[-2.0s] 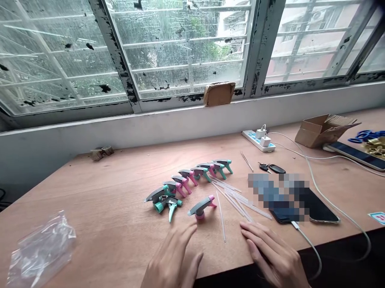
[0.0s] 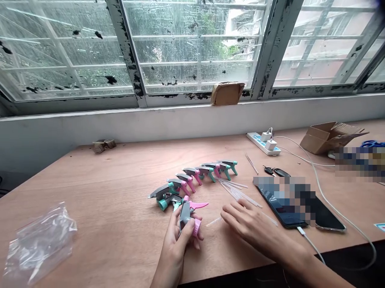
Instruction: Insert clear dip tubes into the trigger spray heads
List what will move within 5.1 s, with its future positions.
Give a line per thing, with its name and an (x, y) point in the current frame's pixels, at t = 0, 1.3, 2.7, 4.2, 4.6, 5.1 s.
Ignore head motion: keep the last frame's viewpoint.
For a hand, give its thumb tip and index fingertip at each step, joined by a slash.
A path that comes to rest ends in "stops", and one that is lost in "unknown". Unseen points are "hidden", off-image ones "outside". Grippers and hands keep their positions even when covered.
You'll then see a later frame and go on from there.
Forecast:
pink and grey spray head: (188, 218) (192, 220) (195, 224) (192, 220) (193, 222) (192, 223)
clear dip tube: (217, 220) (236, 244) (240, 238) (240, 261) (245, 254) (243, 247)
left hand: (194, 218)/(188, 202) (196, 224)/(206, 223) (200, 228)/(210, 225) (194, 221)/(208, 227) (195, 227)/(213, 230) (197, 231)/(217, 233)
right hand: (231, 217)/(227, 224) (234, 237)/(232, 249) (231, 242)/(228, 241) (230, 261)/(223, 250) (233, 254)/(229, 244) (232, 250)/(229, 243)

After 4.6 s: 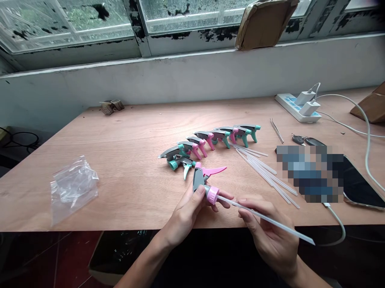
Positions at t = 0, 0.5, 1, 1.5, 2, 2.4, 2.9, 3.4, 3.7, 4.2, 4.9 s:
pink and grey spray head: (202, 182) (200, 183) (200, 183) (210, 197) (208, 200) (205, 193) (212, 198) (208, 194) (208, 199) (211, 199) (203, 183)
clear dip tube: (260, 216) (259, 210) (256, 205) (293, 215) (291, 218) (271, 188) (238, 197) (233, 196) (233, 203) (233, 199) (232, 195)
left hand: (204, 186)/(222, 190) (206, 190)/(227, 193) (206, 192)/(227, 193) (222, 215)/(220, 197) (224, 219)/(219, 200) (219, 203)/(214, 191) (219, 205)/(224, 201) (217, 204)/(220, 194) (218, 210)/(220, 203) (222, 211)/(221, 205) (208, 192)/(213, 190)
right hand: (241, 212)/(240, 204) (240, 209)/(239, 203) (235, 205)/(235, 205) (243, 199)/(261, 222) (237, 195)/(250, 222) (265, 183)/(257, 197) (237, 204)/(240, 207) (237, 201)/(239, 204) (242, 206)/(241, 214) (236, 208)/(240, 214) (238, 202)/(246, 209)

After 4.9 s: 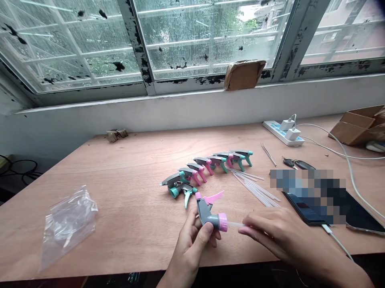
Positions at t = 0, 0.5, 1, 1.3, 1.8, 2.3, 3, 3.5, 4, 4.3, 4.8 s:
pink and grey spray head: (207, 213) (115, 175) (133, 175) stops
clear dip tube: (236, 225) (145, 197) (147, 189) stops
teal and grey spray head: (173, 179) (173, 179) (173, 179) (173, 179) (156, 174) (197, 210) (197, 211) (206, 213) (201, 205) stops
clear dip tube: hidden hidden hidden hidden (243, 189) (241, 196) (241, 193) (263, 220) (257, 217) stops
left hand: (212, 222)/(217, 219) (117, 177)/(119, 189) (130, 171)/(129, 180) (160, 179)/(156, 169) (161, 179)/(157, 174) (196, 206)/(203, 209) (194, 207)/(201, 209) (200, 203)/(210, 207) (208, 210)/(208, 203) (209, 210)/(209, 200) (211, 211)/(210, 202)
right hand: (242, 232)/(253, 241) (260, 218)/(256, 217) (259, 210)/(256, 209) (258, 210)/(254, 205) (259, 207)/(254, 202) (258, 209)/(253, 206) (255, 224)/(243, 223) (255, 218)/(252, 222) (269, 213)/(249, 216) (265, 213)/(245, 216) (258, 214)/(242, 215)

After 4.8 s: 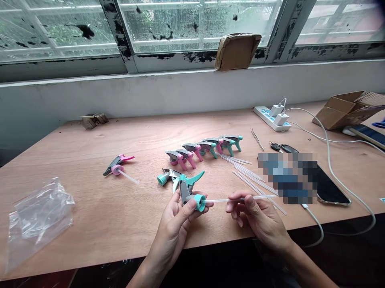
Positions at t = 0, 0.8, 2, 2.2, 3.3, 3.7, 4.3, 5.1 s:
teal and grey spray head: (189, 191) (188, 192) (184, 194) (181, 195) (183, 194) (180, 193) (179, 194) (177, 195)
clear dip tube: (242, 199) (242, 203) (233, 186) (197, 199) (233, 200) (232, 202) (226, 206) (232, 205)
left hand: (198, 197)/(197, 188) (196, 197)/(197, 189) (181, 190)/(192, 192) (178, 190)/(189, 193) (185, 196)/(194, 198) (183, 194)/(193, 197) (183, 195)/(192, 201) (179, 194)/(190, 195)
right hand: (244, 197)/(228, 199) (244, 200)/(228, 202) (222, 189)/(212, 182) (239, 181)/(226, 210) (257, 180)/(240, 211) (250, 184)/(234, 214) (239, 183)/(226, 215) (244, 187)/(227, 214)

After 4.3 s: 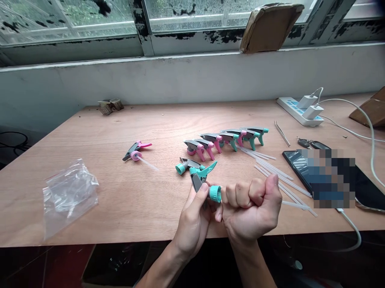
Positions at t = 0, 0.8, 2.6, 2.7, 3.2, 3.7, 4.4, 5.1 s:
teal and grey spray head: (203, 182) (201, 183) (104, 175) (106, 172) (109, 173) stops
clear dip tube: (259, 198) (271, 198) (136, 179) (134, 180) (133, 184) stops
teal and grey spray head: (188, 165) (188, 165) (188, 165) (188, 165) (188, 165) (196, 169) (217, 186) (215, 179)
clear dip tube: hidden hidden hidden hidden (264, 182) (303, 190) (276, 186) (273, 181)
left hand: (206, 184)/(217, 190) (203, 182)/(213, 184) (113, 174)/(99, 173) (111, 174)/(91, 171) (164, 192)/(167, 182) (193, 175)/(197, 165) (216, 174)/(224, 178) (214, 172)/(219, 180)
right hand: (276, 175)/(259, 207) (291, 179)/(266, 208) (271, 179)/(269, 172) (272, 177)/(270, 172) (277, 187)/(269, 185) (301, 161)/(272, 173) (278, 168)/(262, 188) (266, 176)/(255, 184)

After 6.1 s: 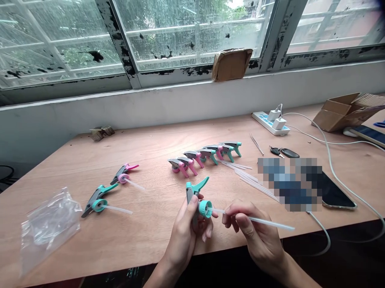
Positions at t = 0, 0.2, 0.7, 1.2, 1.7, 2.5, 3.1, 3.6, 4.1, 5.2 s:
teal and grey spray head: (197, 198) (195, 199) (196, 201) (192, 198) (191, 199) (196, 200) (197, 200) (99, 196) (122, 196) (122, 196)
clear dip tube: (251, 219) (249, 222) (251, 217) (245, 215) (241, 214) (248, 209) (250, 217) (151, 189) (143, 179) (143, 179)
pink and grey spray head: (177, 165) (177, 165) (177, 165) (177, 165) (177, 165) (177, 165) (177, 165) (177, 165) (177, 165) (185, 197)
left hand: (199, 196)/(204, 199) (194, 193)/(202, 204) (190, 195)/(201, 206) (190, 194)/(199, 204) (190, 196)/(201, 209) (192, 195)/(206, 210) (195, 197)/(204, 207) (114, 196)/(118, 197) unknown
right hand: (236, 217)/(227, 217) (257, 210)/(247, 203) (275, 193)/(247, 228) (259, 192)/(239, 223) (254, 190)/(233, 222) (254, 181)/(240, 216) (261, 194)/(238, 219) (259, 170)/(256, 168) (253, 180)/(255, 179) (246, 184)/(248, 186)

